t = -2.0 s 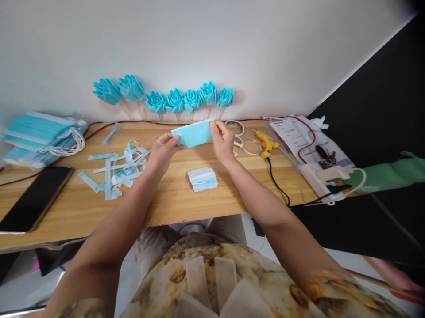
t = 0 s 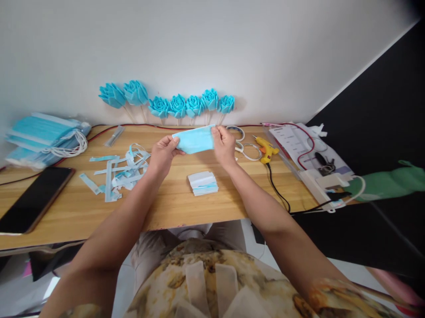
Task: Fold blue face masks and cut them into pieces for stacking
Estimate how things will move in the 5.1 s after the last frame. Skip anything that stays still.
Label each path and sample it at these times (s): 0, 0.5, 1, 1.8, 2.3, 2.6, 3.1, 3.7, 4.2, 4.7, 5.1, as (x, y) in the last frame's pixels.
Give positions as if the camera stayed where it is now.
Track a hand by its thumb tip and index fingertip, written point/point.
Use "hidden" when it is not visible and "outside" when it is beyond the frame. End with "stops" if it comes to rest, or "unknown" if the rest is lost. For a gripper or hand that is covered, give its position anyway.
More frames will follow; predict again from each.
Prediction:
trimmed blue face mask: (195, 140) (195, 140) (196, 140) (196, 140) (197, 140) (195, 142) (188, 148) (176, 139) (184, 148) (189, 154) (195, 146)
left hand: (182, 138)/(179, 144) (183, 138)/(181, 145) (184, 136)/(180, 143) (181, 136)/(180, 142) (183, 139)/(182, 141) (174, 129)/(175, 127) (193, 145)/(191, 144) (172, 129)/(171, 132) (186, 138)/(183, 142) (194, 143)/(192, 145) (195, 146)/(191, 150)
right hand: (215, 125)/(217, 139) (210, 126)/(207, 137) (215, 127)/(218, 142) (214, 128)/(216, 142) (217, 126)/(217, 140) (211, 126)/(216, 140) (190, 144)/(192, 137) (183, 158)/(188, 160) (183, 151)/(187, 153) (192, 143)/(191, 130) (204, 129)/(205, 136)

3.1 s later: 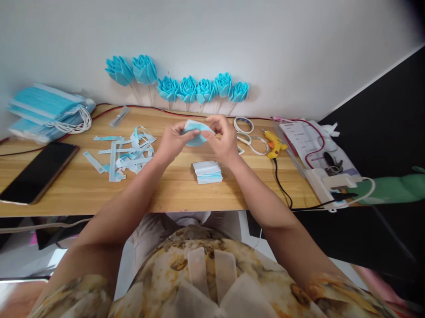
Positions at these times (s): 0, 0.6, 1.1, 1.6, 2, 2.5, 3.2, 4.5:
trimmed blue face mask: (197, 133) (184, 123) (192, 133) (197, 140) (204, 132) (206, 125) stops
left hand: (202, 131)/(199, 130) (182, 112)/(180, 116) (196, 123)/(191, 127) (203, 129)/(200, 132) (204, 132)/(198, 137) (195, 126)/(188, 131) (194, 124)/(189, 129) (192, 121)/(190, 125)
right hand: (200, 129)/(202, 123) (189, 144)/(194, 148) (192, 136)/(194, 139) (202, 128)/(201, 115) (216, 114)/(215, 123) (224, 111)/(222, 117) stops

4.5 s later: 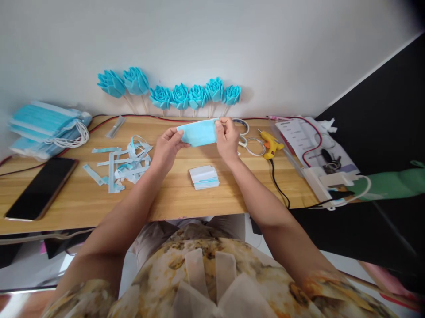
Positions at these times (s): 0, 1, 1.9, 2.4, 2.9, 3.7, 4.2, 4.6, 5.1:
trimmed blue face mask: (199, 133) (199, 134) (195, 140) (183, 138) (180, 133) (185, 142) (190, 152) (200, 134) (199, 131)
left hand: (185, 130)/(183, 133) (184, 130)/(184, 131) (191, 136)/(182, 115) (185, 129)/(184, 131) (174, 122)/(178, 128) (181, 128)/(181, 132) (194, 138)/(193, 145) (193, 137)/(185, 144) (189, 135)/(183, 137)
right hand: (218, 120)/(216, 125) (218, 121)/(217, 125) (204, 130)/(203, 129) (192, 140)/(190, 128) (185, 150)/(195, 154) (185, 141)/(193, 149) (194, 136)/(193, 136) (218, 118)/(214, 125) (218, 117)/(216, 123)

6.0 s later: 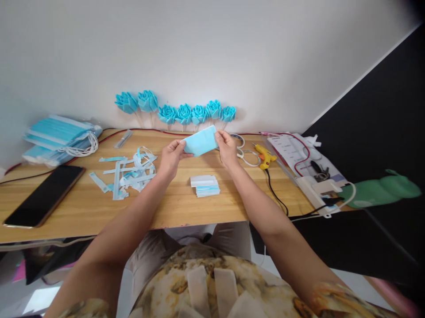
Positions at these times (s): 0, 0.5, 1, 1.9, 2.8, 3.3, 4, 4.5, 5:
trimmed blue face mask: (201, 141) (203, 144) (203, 144) (180, 143) (180, 146) (183, 148) (193, 157) (194, 166) (189, 153)
left hand: (188, 140)/(186, 146) (191, 141)/(188, 147) (189, 142)/(186, 149) (182, 135)/(179, 137) (177, 134)/(174, 140) (181, 137)/(178, 140) (196, 146)/(193, 146) (202, 152)/(197, 156) (191, 142)/(188, 146)
right hand: (215, 132)/(212, 132) (220, 130)/(219, 142) (220, 131)/(218, 142) (182, 153)/(181, 151) (178, 152)/(189, 161) (186, 141)/(192, 152) (202, 134)/(198, 140) (191, 148)/(190, 151) (197, 138)/(199, 151)

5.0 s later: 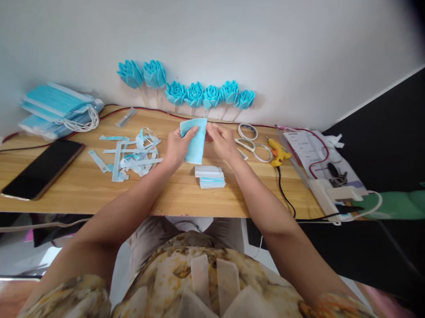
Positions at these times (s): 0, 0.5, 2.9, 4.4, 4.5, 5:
trimmed blue face mask: (196, 140) (194, 138) (162, 122) stops
white-handled scissors: (241, 146) (241, 146) (210, 142) (199, 157) stops
left hand: (200, 127)/(196, 132) (196, 125)/(191, 133) (156, 110)/(159, 117) (151, 106)/(155, 112) (154, 108)/(159, 114) (154, 105)/(160, 114)
right hand: (208, 123)/(208, 138) (197, 131)/(205, 147) (217, 130)/(200, 143) (203, 148)/(190, 158) stops

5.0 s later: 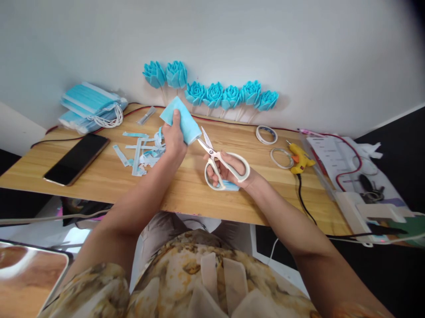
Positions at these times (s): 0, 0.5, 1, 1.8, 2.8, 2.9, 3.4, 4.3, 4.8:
trimmed blue face mask: (182, 120) (185, 121) (187, 122) (188, 121) (193, 121) (202, 129) (209, 129) (176, 108) (181, 109)
white-handled scissors: (217, 159) (218, 157) (219, 156) (219, 156) (254, 129) (246, 128) (233, 114) (223, 158) (219, 152)
left hand: (175, 105)/(179, 114) (178, 105)/(182, 114) (182, 106)/(185, 115) (182, 106)/(185, 115) (188, 106)/(190, 114) (202, 112)/(199, 122) (213, 119)/(213, 125) (173, 99)/(176, 105) (179, 100)/(182, 108)
right hand: (218, 150)/(205, 159) (220, 147)/(206, 157) (220, 150)/(206, 157) (220, 148)/(206, 156) (245, 136)/(239, 128) (232, 136)/(235, 123) (218, 122)/(221, 107) (222, 151)/(208, 160) (214, 143)/(204, 152)

